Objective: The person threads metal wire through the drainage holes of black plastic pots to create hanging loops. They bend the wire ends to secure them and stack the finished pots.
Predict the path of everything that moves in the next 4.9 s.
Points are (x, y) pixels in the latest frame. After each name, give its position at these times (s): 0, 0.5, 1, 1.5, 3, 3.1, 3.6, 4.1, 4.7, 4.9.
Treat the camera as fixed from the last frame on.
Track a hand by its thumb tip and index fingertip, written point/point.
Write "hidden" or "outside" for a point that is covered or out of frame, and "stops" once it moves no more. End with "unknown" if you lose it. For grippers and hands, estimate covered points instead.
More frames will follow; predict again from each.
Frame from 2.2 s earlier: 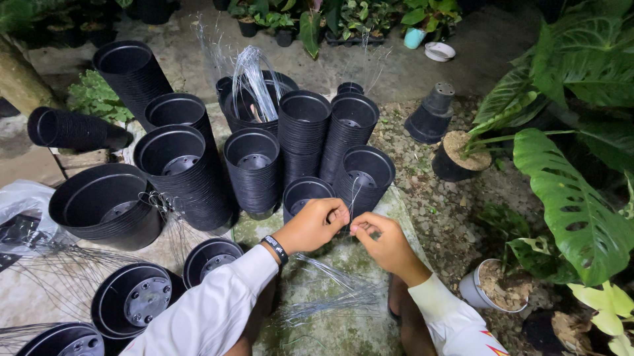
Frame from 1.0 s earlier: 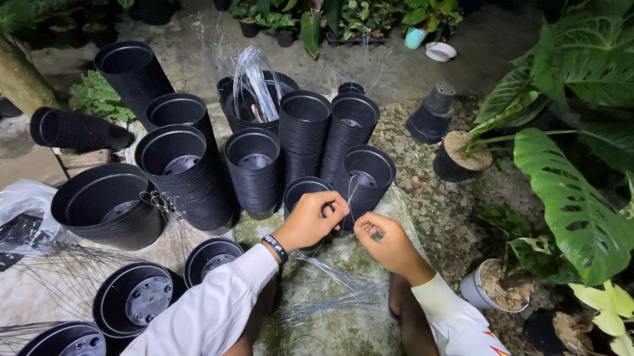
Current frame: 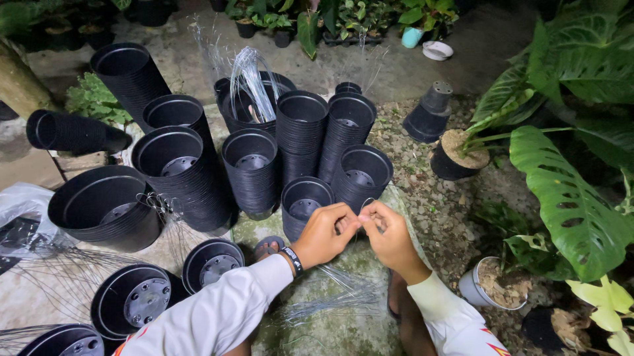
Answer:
three-strand wire hanger: (359, 222) (358, 217) (347, 214) (358, 216) (363, 217) (348, 206) (303, 188) (293, 192) (299, 194) (298, 193)
left hand: (359, 224)/(353, 224) (357, 216)/(354, 216) (351, 207)/(350, 209) (360, 216)/(356, 217) (360, 216)/(362, 217) (346, 203)/(348, 202) (292, 169)/(294, 169) (275, 167)/(277, 167) stops
right hand: (361, 216)/(361, 219) (361, 214)/(359, 213) (351, 223)/(346, 220) (362, 215)/(359, 211) (369, 213)/(364, 209) (367, 218)/(361, 213) (372, 252)/(363, 254) (380, 254)/(374, 253) (369, 268)/(369, 269) (367, 260)/(368, 257)

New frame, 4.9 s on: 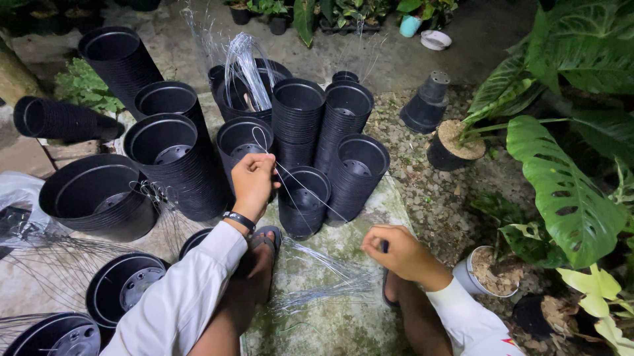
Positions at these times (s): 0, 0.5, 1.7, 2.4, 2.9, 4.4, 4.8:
three-strand wire hanger: (294, 182) (293, 177) (295, 177) (343, 192) (364, 211) (420, 233) (411, 217)
left hand: (272, 156)/(272, 159) (268, 152)/(269, 152) (273, 149)/(272, 152) (339, 196)/(344, 188) (354, 219)/(356, 210) (320, 242)/(321, 242) (310, 236)/(315, 230)
right hand: (364, 250)/(365, 247) (371, 232)/(374, 230) (366, 236)/(372, 238) (362, 212)/(360, 195) (370, 206)/(367, 209) (436, 200)/(432, 209) (440, 193)/(435, 200)

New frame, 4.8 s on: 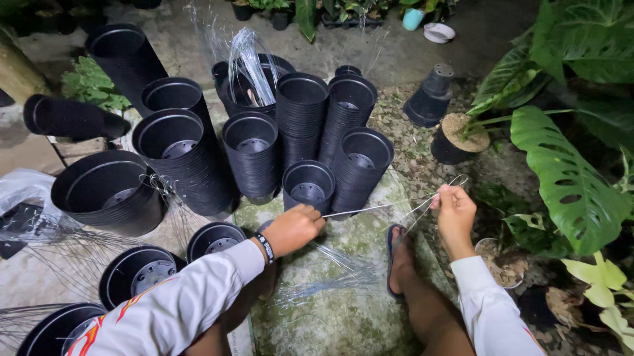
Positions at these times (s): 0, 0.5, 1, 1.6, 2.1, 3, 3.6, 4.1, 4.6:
three-strand wire hanger: (414, 211) (424, 195) (409, 196) (403, 189) (483, 194) (521, 236) (479, 226) (466, 198) (426, 159)
small black plastic pot: (309, 186) (309, 186) (308, 187) (306, 185) (319, 193) (351, 303) stops
left hand: (313, 231)/(319, 225) (303, 209)/(305, 197) (307, 210)/(301, 211) (307, 207)/(308, 205) (315, 212)/(314, 210) (316, 327)/(314, 322) (311, 271)/(318, 271) (302, 261)/(311, 259) (295, 252)/(303, 248)
right hand: (443, 187)/(438, 194) (427, 188)/(427, 192) (418, 193)/(418, 195) (410, 190)/(411, 193) (508, 184)/(500, 197) outside/(627, 243) (556, 200)/(531, 182) (415, 292)/(403, 273) (413, 289)/(410, 291)

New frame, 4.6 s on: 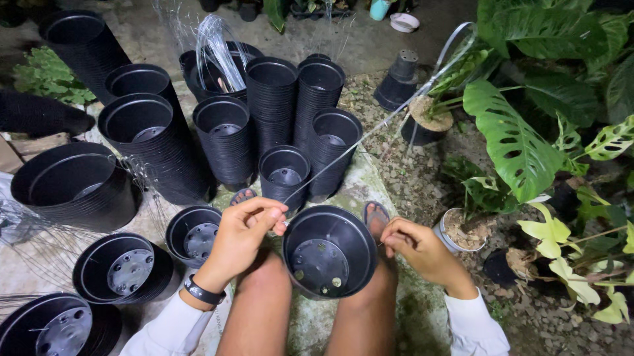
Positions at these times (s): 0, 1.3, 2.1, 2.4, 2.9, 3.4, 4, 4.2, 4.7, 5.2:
three-strand wire hanger: (391, 119) (313, 110) (278, 49) (268, 72) (271, 102) (297, 80) (281, 79) (277, 78) (275, 81) (268, 88)
small black plastic pot: (330, 252) (308, 257) (327, 185) (319, 187) (312, 189) (326, 186) (321, 187) (321, 189) stops
left hand: (277, 213)/(285, 210) (268, 213)/(276, 212) (291, 146)/(297, 145) (289, 151)/(298, 152) (285, 155)/(296, 155) (302, 161)/(308, 165) stops
right hand: (387, 242)/(385, 244) (366, 239)/(360, 235) (364, 145)/(360, 134) (353, 159)/(349, 151) (345, 161)/(342, 154) (361, 145)/(356, 140) (355, 156)/(350, 149) (355, 157)/(350, 150) (353, 158)/(348, 150) (351, 162)/(346, 153)

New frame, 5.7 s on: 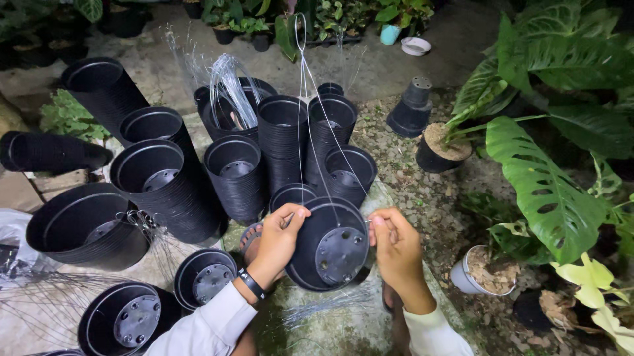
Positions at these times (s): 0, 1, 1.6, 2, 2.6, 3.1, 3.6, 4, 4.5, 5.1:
three-strand wire hanger: (315, 119) (322, 116) (328, 117) (327, 117) (336, 128) (333, 125) (336, 116) (316, 151) (338, 148) (339, 157)
small black plastic pot: (328, 244) (327, 237) (328, 238) (328, 238) (333, 242) (332, 242) (334, 237) (328, 238) (333, 250) (347, 256)
left hand: (304, 211)/(310, 215) (301, 209)/(302, 211) (302, 210)/(303, 212) (303, 210)/(304, 212) (309, 213)/(309, 215) (307, 209)/(306, 212) (311, 209)/(309, 211) (308, 211)/(307, 213) (306, 210)/(304, 209) (314, 229)/(317, 223)
right hand: (374, 219)/(368, 222) (358, 227)/(366, 207) (359, 224)/(364, 210) (359, 223)/(362, 213) (356, 225)/(364, 221) (353, 218)/(363, 222) (359, 212)/(369, 220) (339, 248)/(341, 236) (322, 273)/(320, 258) (354, 252)/(355, 241)

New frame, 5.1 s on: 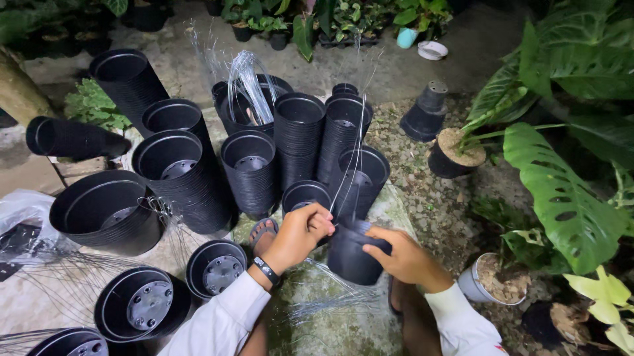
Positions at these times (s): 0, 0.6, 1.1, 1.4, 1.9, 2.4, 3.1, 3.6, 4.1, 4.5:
three-strand wire hanger: (355, 153) (349, 134) (352, 131) (355, 113) (353, 123) (361, 133) (342, 141) (351, 141) (342, 151) (335, 153)
small black plastic pot: (358, 252) (352, 235) (358, 237) (385, 201) (382, 205) (374, 211) (377, 214) (372, 219) (357, 238) (355, 244)
left hand: (326, 223)/(329, 217) (323, 208)/(327, 199) (320, 203)/(324, 194) (323, 207)/(325, 197) (334, 219)/(335, 210) (339, 227)/(338, 216) (336, 230)/(336, 223) (340, 233)/(342, 219) (345, 241)/(344, 229) (344, 245)/(340, 238)
right hand: (366, 248)/(366, 237) (379, 242)/(378, 233) (390, 236)/(390, 230) (373, 234)/(376, 228) (360, 237)/(363, 229) (357, 236)/(360, 228) (353, 244)/(353, 235) (355, 242)/(358, 237) (360, 248)/(361, 239) (354, 254)/(358, 245)

